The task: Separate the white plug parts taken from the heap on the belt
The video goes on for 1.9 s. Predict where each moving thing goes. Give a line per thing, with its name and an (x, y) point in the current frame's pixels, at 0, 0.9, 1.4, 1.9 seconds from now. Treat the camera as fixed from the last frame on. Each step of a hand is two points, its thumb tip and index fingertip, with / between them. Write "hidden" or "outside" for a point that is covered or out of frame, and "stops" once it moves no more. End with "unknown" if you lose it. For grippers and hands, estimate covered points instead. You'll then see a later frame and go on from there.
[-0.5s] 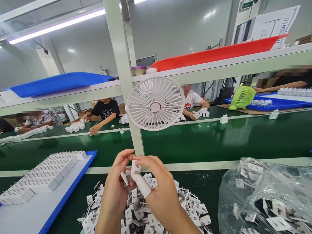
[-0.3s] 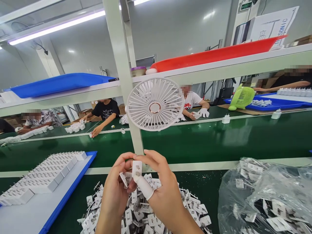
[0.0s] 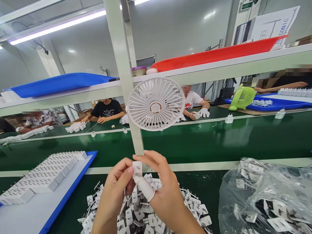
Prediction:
white plug part: (137, 169) (140, 170) (127, 178) hidden
left hand: (134, 163)/(135, 175) (139, 171)/(137, 185) (127, 174)/(123, 187) (119, 166)/(119, 174)
right hand: (140, 174)/(142, 153) (143, 165)/(142, 174) (145, 176)/(136, 167) (147, 176)/(135, 169)

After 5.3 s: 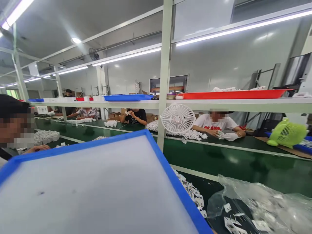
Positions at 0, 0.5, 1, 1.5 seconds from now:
empty blue tray with white liner: hidden (73, 81) (120, 92) (131, 93)

